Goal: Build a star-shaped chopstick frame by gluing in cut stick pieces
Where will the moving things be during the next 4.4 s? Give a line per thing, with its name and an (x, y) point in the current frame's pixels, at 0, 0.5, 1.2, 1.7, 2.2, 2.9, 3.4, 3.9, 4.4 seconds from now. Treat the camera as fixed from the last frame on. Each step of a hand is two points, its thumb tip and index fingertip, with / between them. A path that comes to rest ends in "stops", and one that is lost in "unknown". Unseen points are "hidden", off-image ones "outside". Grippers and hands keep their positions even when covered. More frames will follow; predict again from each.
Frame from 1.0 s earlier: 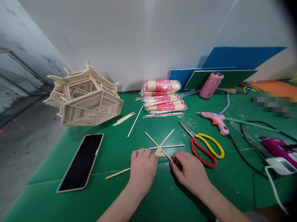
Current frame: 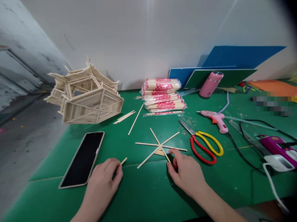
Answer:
single wooden chopstick: (123, 162) (132, 158) (162, 167) (157, 161) (146, 153) (144, 151) (152, 151) (154, 157) (153, 150)
scissors with red and yellow handles: (199, 139) (199, 139) (199, 139) (199, 139) (199, 139) (205, 135) stops
left hand: (121, 166)/(122, 168) (130, 164)/(131, 165) (154, 170)/(163, 169) (151, 165)/(159, 164) (143, 158)/(146, 158) (142, 157)/(144, 157) (155, 153)/(154, 155) (151, 158)/(152, 163) (154, 152)/(155, 154)
right hand: (171, 163)/(170, 154) (165, 167)/(163, 154) (181, 154)/(176, 145) (181, 154)/(178, 146) (203, 142)/(204, 135) (214, 138)/(211, 134) (180, 144)/(177, 141) (174, 150)/(174, 153) (175, 147)/(172, 143)

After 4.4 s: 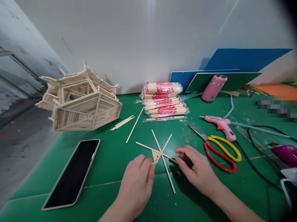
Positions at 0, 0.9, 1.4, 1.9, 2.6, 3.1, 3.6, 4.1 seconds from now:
single wooden chopstick: (153, 163) (162, 155) (154, 148) (154, 149) (154, 150) (156, 151) (156, 151) (154, 155)
scissors with red and yellow handles: (211, 144) (211, 144) (211, 143) (211, 143) (215, 141) (210, 145) (203, 151) (202, 156)
left hand: (154, 166)/(155, 168) (161, 158)/(164, 159) (155, 152)/(156, 154) (154, 152)/(157, 152) (153, 152)/(157, 151) (155, 153)/(158, 153) (155, 153)/(159, 157) (155, 157)/(158, 161)
right hand: (178, 160)/(174, 155) (188, 143)/(183, 144) (221, 148)/(219, 143) (220, 146)/(219, 145) (222, 145)/(220, 142) unknown

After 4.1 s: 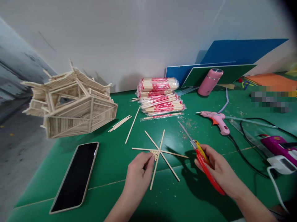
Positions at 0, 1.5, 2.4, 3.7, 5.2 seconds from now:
single wooden chopstick: (153, 155) (157, 148) (157, 148) (154, 147) (173, 180)
scissors with red and yellow handles: (199, 154) (184, 164) (184, 164) (181, 162) (191, 189)
left hand: (154, 158)/(157, 161) (158, 152)/(162, 156) (157, 152)/(161, 159) (156, 151)/(160, 156) (167, 186)/(172, 190)
right hand: (195, 161)/(193, 151) (180, 175)/(181, 160) (180, 175)/(181, 160) (180, 172)/(179, 158) (187, 199)/(187, 181)

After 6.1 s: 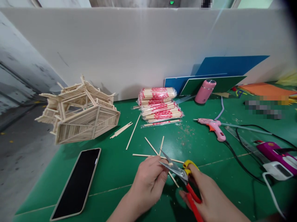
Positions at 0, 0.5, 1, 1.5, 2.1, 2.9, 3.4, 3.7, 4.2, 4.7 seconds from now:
single wooden chopstick: (169, 165) (164, 159) (162, 156) (167, 155) (169, 160) (168, 164) (168, 167) (167, 166) (165, 161) (168, 167)
scissors with red and yellow handles: (187, 180) (185, 173) (183, 171) (186, 172) (189, 173) (188, 175) (188, 177) (189, 179) (186, 175) (188, 179)
left hand: (166, 169)/(173, 176) (165, 167)/(169, 166) (167, 157)/(168, 161) (163, 163)/(168, 160) (167, 164)/(174, 169) (167, 167)/(172, 174) (166, 169)/(171, 176) (167, 168)/(171, 176) (163, 165)/(170, 170) (168, 169)/(173, 176)
right hand: (182, 190)/(182, 176) (184, 181)/(184, 171) (181, 176)/(183, 168) (183, 182)/(183, 170) (183, 183)/(185, 169) (184, 186)/(185, 171) (184, 190)/(184, 170) (184, 186)/(186, 181) (181, 182)/(183, 172) (187, 185)/(187, 177)

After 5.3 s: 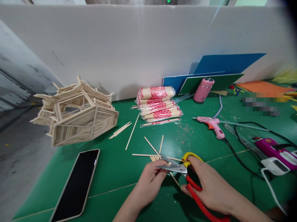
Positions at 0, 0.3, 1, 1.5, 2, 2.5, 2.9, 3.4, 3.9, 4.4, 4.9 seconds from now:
single wooden chopstick: (168, 165) (169, 167) (168, 167) (168, 162) (167, 164) (168, 165) (163, 161) (166, 163) (165, 163) (167, 164) (167, 166)
left hand: (167, 169)/(173, 175) (170, 171)/(174, 179) (171, 170)/(172, 180) (170, 166)/(173, 171) (167, 167)/(172, 177) (168, 168)/(173, 176) (163, 166)/(171, 168) (167, 166)/(170, 175) (167, 166)/(169, 174) (166, 168)/(172, 170) (166, 171)/(173, 175)
right hand: (185, 186)/(187, 170) (190, 186)/(189, 179) (186, 187)/(187, 172) (188, 182)/(186, 173) (184, 187)/(185, 175) (187, 186)/(186, 175) (181, 181)/(183, 167) (183, 187)/(186, 171) (189, 186)/(190, 182) (185, 187)/(186, 173) (189, 189)/(188, 181)

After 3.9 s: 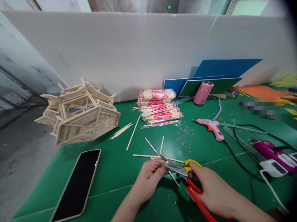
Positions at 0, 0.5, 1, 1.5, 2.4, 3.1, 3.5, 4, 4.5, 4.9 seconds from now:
single wooden chopstick: (166, 163) (168, 164) (167, 165) (164, 157) hidden (169, 159) (170, 158) (167, 157) (170, 162) (170, 164)
scissors with red and yellow handles: (190, 178) (188, 175) (189, 178) (183, 166) (183, 170) (185, 167) (186, 167) (188, 173) (189, 176) (190, 178)
left hand: (168, 166)/(170, 173) (166, 168)/(173, 170) (167, 171)/(174, 175) (167, 160)/(165, 152) (169, 158)/(170, 165) (171, 155)/(174, 164) (173, 157)/(174, 158) (168, 164)/(172, 167) (167, 169)/(175, 170) (167, 169)/(175, 172)
right hand: (189, 186)/(190, 182) (185, 187)/(186, 173) (189, 189)/(188, 181) (183, 170)/(185, 162) (180, 176)/(184, 165) (184, 176)/(184, 164) (185, 174)/(185, 163) (185, 183)/(185, 170) (184, 190)/(185, 171) (185, 190)/(184, 174)

